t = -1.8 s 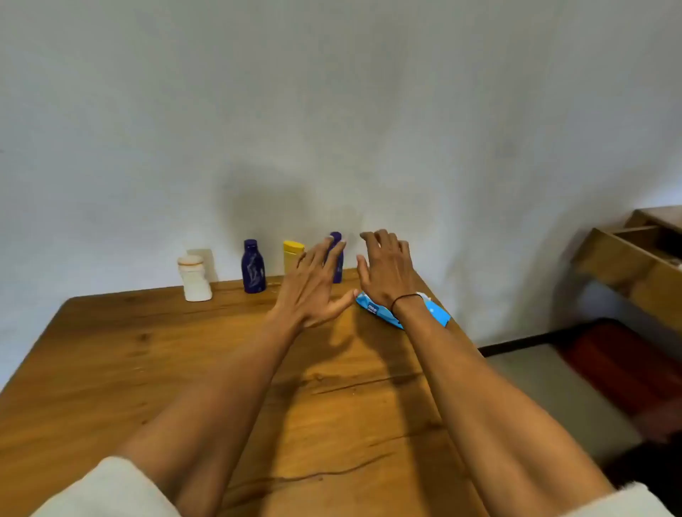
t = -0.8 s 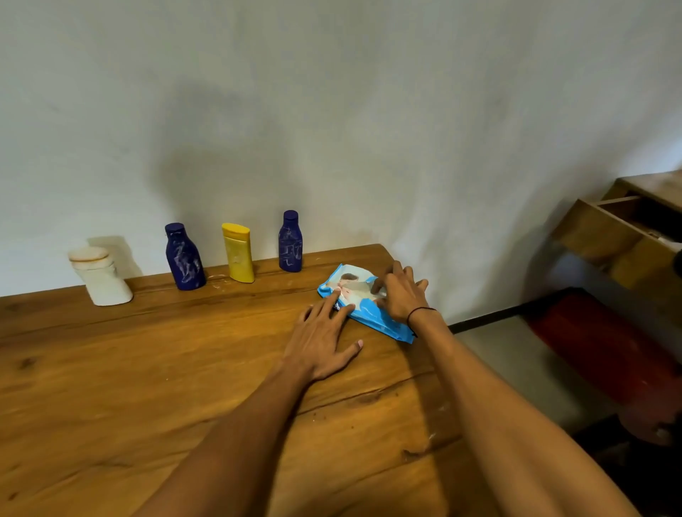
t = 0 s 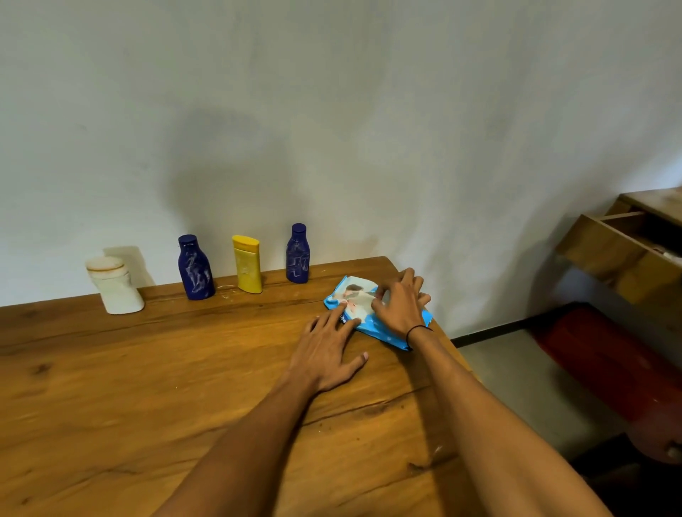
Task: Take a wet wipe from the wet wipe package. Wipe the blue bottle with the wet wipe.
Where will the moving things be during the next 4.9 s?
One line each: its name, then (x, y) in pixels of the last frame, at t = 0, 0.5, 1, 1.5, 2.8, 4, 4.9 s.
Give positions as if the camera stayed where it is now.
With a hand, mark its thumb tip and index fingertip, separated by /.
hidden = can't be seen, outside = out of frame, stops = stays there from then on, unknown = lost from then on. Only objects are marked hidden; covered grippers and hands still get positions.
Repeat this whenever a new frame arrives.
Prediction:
blue bottle: (298, 255) (298, 255) (298, 255) (293, 257) (202, 397) (184, 429) (175, 442)
white wet wipe: (382, 298) (375, 278) (351, 291) (339, 290) (196, 347) (188, 387) (200, 422)
left hand: (371, 350)/(360, 314) (371, 347)/(358, 307) (289, 229)/(303, 208) (292, 242)/(306, 228) (185, 332)/(202, 324) (169, 355)/(195, 349) (176, 359)/(196, 349)
right hand: (376, 297)/(378, 297) (389, 267)/(389, 266) (360, 279)/(362, 273) (345, 278)/(350, 273) (210, 399)/(189, 354) (191, 435)/(178, 380) (199, 416)/(196, 395)

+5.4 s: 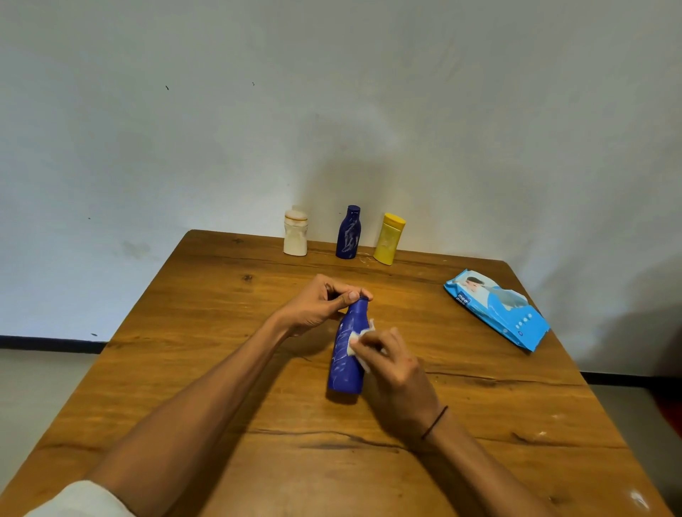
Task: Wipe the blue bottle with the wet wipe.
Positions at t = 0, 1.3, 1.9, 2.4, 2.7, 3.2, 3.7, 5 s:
blue bottle: (350, 348) (356, 345) (355, 347) (351, 365) (351, 355) (349, 362) (350, 352) (343, 356)
white wet wipe: (360, 345) (359, 366) (355, 358) (349, 332) (339, 377) (354, 324) (336, 385) (342, 388)
left hand: (359, 293)/(370, 294) (358, 301)/(367, 300) (361, 313)/(365, 310) (365, 314)/(372, 310) (360, 313)/(370, 310) (360, 310)/(368, 308) (352, 311)/(362, 309) (358, 317)/(361, 301)
right hand: (359, 366)/(354, 337) (348, 410)/(339, 384) (334, 402)/(325, 380) (357, 372)/(345, 334) (343, 402)/(331, 374) (354, 355)/(349, 321) (342, 399)/(333, 383) (344, 399)/(337, 377)

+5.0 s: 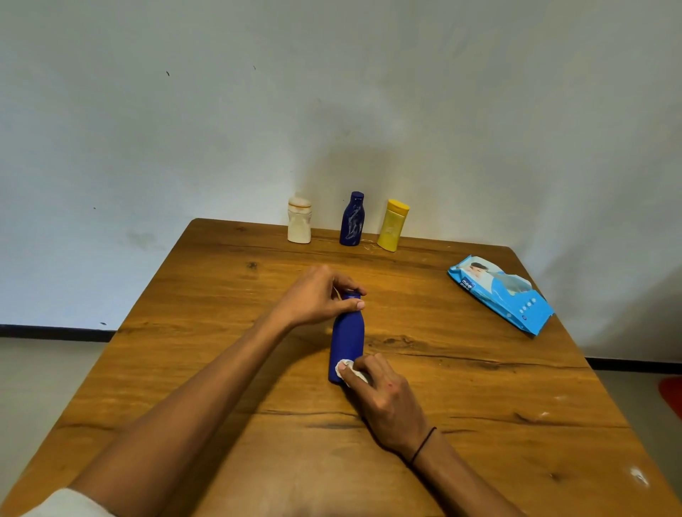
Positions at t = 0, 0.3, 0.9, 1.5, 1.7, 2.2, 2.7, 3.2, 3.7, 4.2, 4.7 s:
blue bottle: (347, 339) (350, 320) (355, 314) (354, 321) (353, 322) (344, 328) (351, 326) (353, 329) (347, 333) (359, 332) (352, 331)
white wet wipe: (347, 370) (369, 359) (385, 329) (350, 331) (381, 326) (348, 324) (349, 323) (380, 322) (357, 329) (343, 326) (347, 330)
left hand: (362, 301)/(365, 286) (345, 286)/(350, 267) (329, 317)/(333, 291) (329, 335)/(332, 315) (330, 335)/(331, 311) (331, 342)/(328, 317) (331, 347)/(328, 323) (326, 351)/(330, 332) (330, 350)/(332, 336) (334, 341)/(335, 320) (341, 337)/(345, 321)
right hand: (350, 381)/(342, 359) (374, 362)/(369, 348) (390, 319)/(390, 311) (355, 330)/(350, 323) (389, 323)/(386, 312) (353, 334)/(346, 321) (355, 339)/(348, 322) (384, 315)/(382, 306) (364, 327)/(354, 315) (345, 348)/(340, 316) (337, 337)/(344, 324)

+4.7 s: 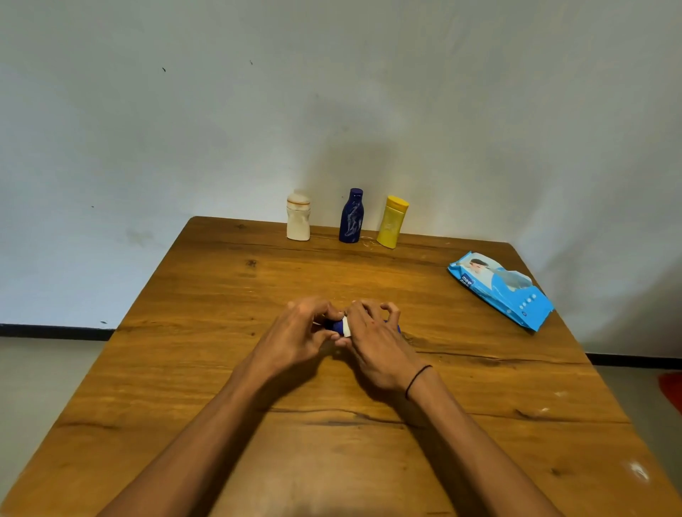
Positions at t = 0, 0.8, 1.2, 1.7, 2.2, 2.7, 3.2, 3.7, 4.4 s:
white wet wipe: (346, 327) (340, 330) (342, 331) (339, 320) (343, 315) (342, 323) (348, 330) (354, 321) (359, 316)
left hand: (341, 335)/(344, 318) (330, 325)/(338, 304) (334, 333)/(339, 308) (332, 327)/(331, 292) (330, 328)/(331, 293) (332, 327)/(333, 298) (329, 324)/(337, 300) stops
right hand: (337, 335)/(343, 321) (338, 340)/(343, 299) (346, 328)/(341, 311) (344, 307)/(343, 312) (340, 332)/(340, 309) (344, 334)/(343, 308) (353, 333)/(350, 321) (360, 309)/(357, 308) (360, 304)/(356, 303)

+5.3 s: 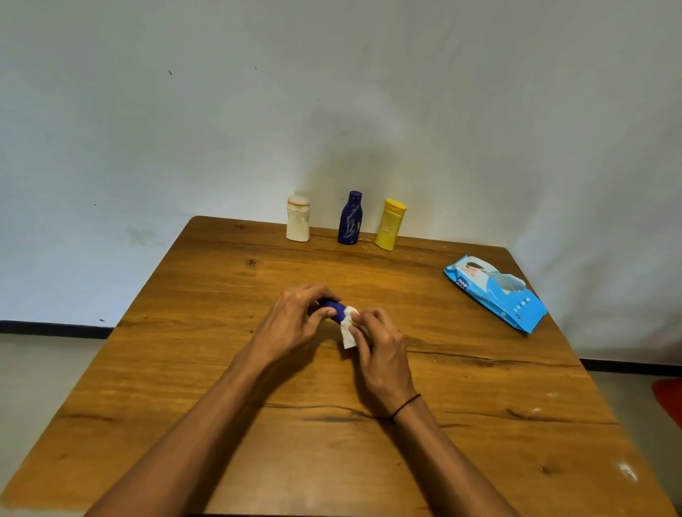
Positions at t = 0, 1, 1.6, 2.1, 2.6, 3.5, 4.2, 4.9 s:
blue bottle: (343, 318) (341, 312) (348, 318) (341, 314) (329, 317) (341, 296) (334, 287) (327, 287)
white wet wipe: (348, 327) (343, 305) (375, 335) (328, 316) (354, 324) (358, 318) (340, 302) (330, 313)
left hand: (330, 309)/(339, 296) (340, 287)/(337, 287) (335, 282)/(323, 293) (325, 287)/(312, 311) (307, 295)/(299, 313) (335, 295)/(344, 292) (328, 289)/(334, 290) (318, 286)/(335, 288)
right hand: (355, 325)/(351, 318) (346, 315)/(342, 297) (380, 331)/(378, 328) (333, 330)/(331, 312) (354, 335)/(356, 319) (342, 309)/(355, 304) (348, 314)/(345, 300) (332, 329)/(331, 312)

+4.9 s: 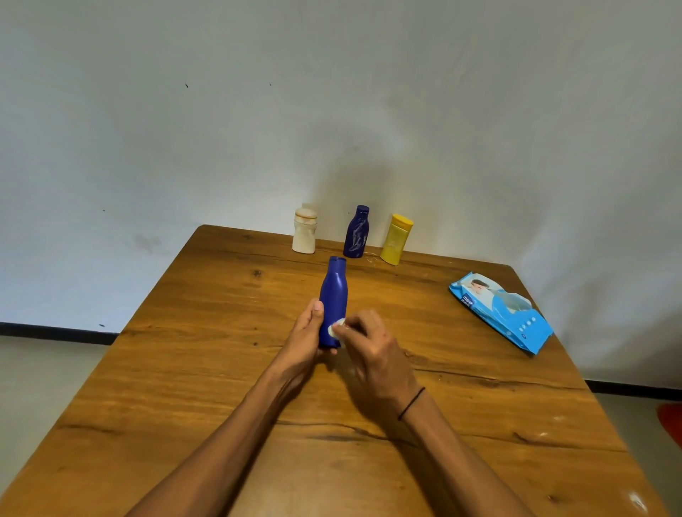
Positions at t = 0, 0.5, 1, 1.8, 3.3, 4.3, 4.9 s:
blue bottle: (334, 302) (345, 308) (340, 298) (344, 297) (344, 313) (355, 302) (350, 303)
white wet wipe: (337, 328) (356, 281) (329, 333) (342, 315) (346, 342) (346, 313) (368, 296)
left hand: (325, 300)/(341, 303) (328, 301)/(344, 296) (342, 302)/(343, 298) (336, 292)/(351, 302) (333, 307)/(352, 324) (318, 294)/(358, 289) (333, 295)/(354, 298)
right hand: (337, 344)/(337, 327) (364, 287)/(363, 275) (336, 343)/(330, 327) (348, 326)/(343, 310) (354, 351)/(347, 334) (346, 332)/(347, 310) (371, 297)/(368, 291)

